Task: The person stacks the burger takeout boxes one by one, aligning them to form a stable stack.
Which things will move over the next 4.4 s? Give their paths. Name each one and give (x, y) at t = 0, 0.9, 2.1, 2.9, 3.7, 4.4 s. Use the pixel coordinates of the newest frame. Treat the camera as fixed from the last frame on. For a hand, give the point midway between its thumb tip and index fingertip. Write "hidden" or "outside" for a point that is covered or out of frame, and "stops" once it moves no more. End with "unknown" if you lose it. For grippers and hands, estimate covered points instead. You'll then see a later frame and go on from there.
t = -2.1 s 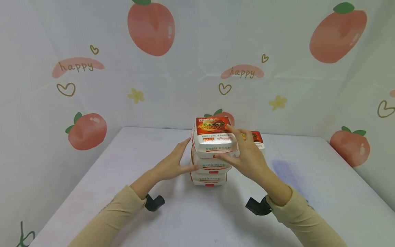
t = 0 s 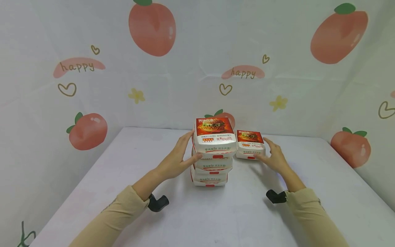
red and white burger box: (251, 145) (251, 145) (254, 141) (257, 137) (261, 131) (263, 125)
right hand: (259, 147) (255, 149) (259, 146) (264, 142) (268, 138) (270, 131)

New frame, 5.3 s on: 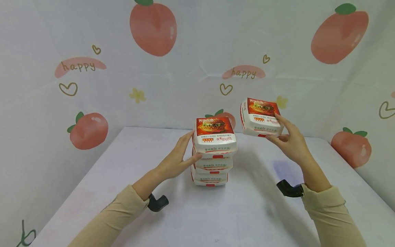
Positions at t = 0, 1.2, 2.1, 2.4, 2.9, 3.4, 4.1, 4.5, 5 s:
red and white burger box: (262, 117) (262, 109) (258, 106) (256, 105) (249, 105) (242, 106) (234, 106) (229, 109) (223, 111)
right hand: (271, 125) (273, 118) (269, 115) (268, 115) (260, 114) (254, 114) (246, 114) (241, 115) (235, 118)

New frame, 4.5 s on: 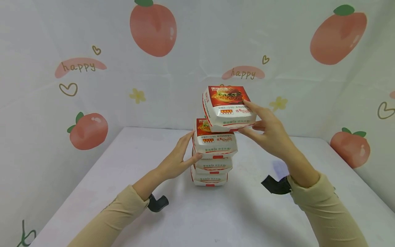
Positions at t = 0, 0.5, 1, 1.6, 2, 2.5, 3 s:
red and white burger box: (229, 109) (223, 112) (220, 114) (219, 115) (219, 116) (219, 116) hidden
right hand: (241, 116) (235, 119) (233, 120) stops

